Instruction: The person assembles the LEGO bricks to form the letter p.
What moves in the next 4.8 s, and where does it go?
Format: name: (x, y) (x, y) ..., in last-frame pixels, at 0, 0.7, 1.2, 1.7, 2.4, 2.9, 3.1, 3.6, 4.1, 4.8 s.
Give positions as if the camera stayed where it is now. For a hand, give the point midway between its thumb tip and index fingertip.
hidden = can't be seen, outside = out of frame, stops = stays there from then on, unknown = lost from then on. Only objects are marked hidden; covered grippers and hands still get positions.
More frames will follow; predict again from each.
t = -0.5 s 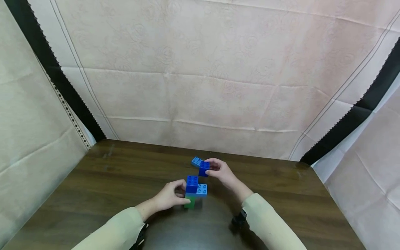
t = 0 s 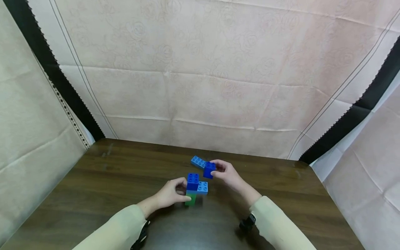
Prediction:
dark blue square LEGO brick: (209, 170) (212, 176) (212, 179) stops
left hand: (189, 193) (190, 192) (191, 191) (191, 191) (192, 186) stops
right hand: (208, 168) (211, 174) (210, 178) stops

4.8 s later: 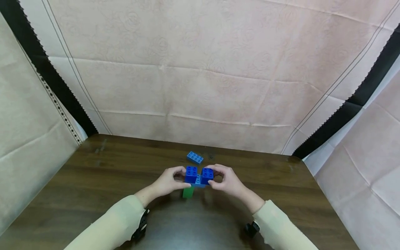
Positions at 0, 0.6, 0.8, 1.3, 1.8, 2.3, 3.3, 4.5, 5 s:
light blue long LEGO brick: (195, 158) (195, 158) (195, 158) (195, 158) (194, 157) (196, 158) (205, 158) (203, 159) (200, 161)
right hand: (204, 175) (213, 159) (210, 156) (201, 157) (196, 158) (199, 160) (208, 159) (208, 158) (205, 161)

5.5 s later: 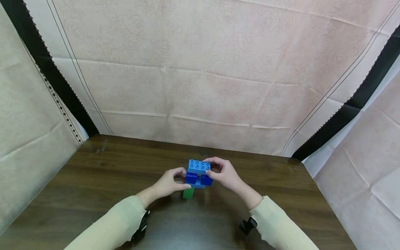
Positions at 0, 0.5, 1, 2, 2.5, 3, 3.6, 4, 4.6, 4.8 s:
right hand: (203, 167) (202, 169) (201, 170) (193, 167) (192, 168) (191, 169) (191, 170) (191, 170) (199, 171) (202, 171)

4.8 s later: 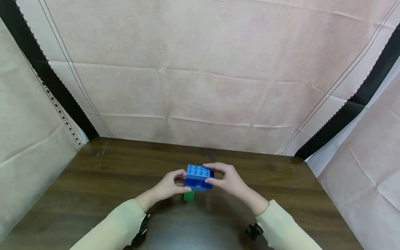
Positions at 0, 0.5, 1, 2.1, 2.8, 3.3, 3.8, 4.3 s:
green and blue LEGO assembly: (191, 187) (193, 186) (198, 183) (206, 176) (205, 178) stops
dark blue square LEGO brick: (208, 183) (209, 181) (214, 176) (222, 166) (219, 167) (217, 170) stops
light blue long LEGO brick: (198, 172) (200, 169) (205, 162) (213, 154) (211, 157) (208, 161) stops
left hand: (190, 183) (188, 191) (194, 191) (200, 190) (200, 192) stops
right hand: (202, 173) (204, 170) (209, 163) (218, 155) (216, 156) (213, 161) stops

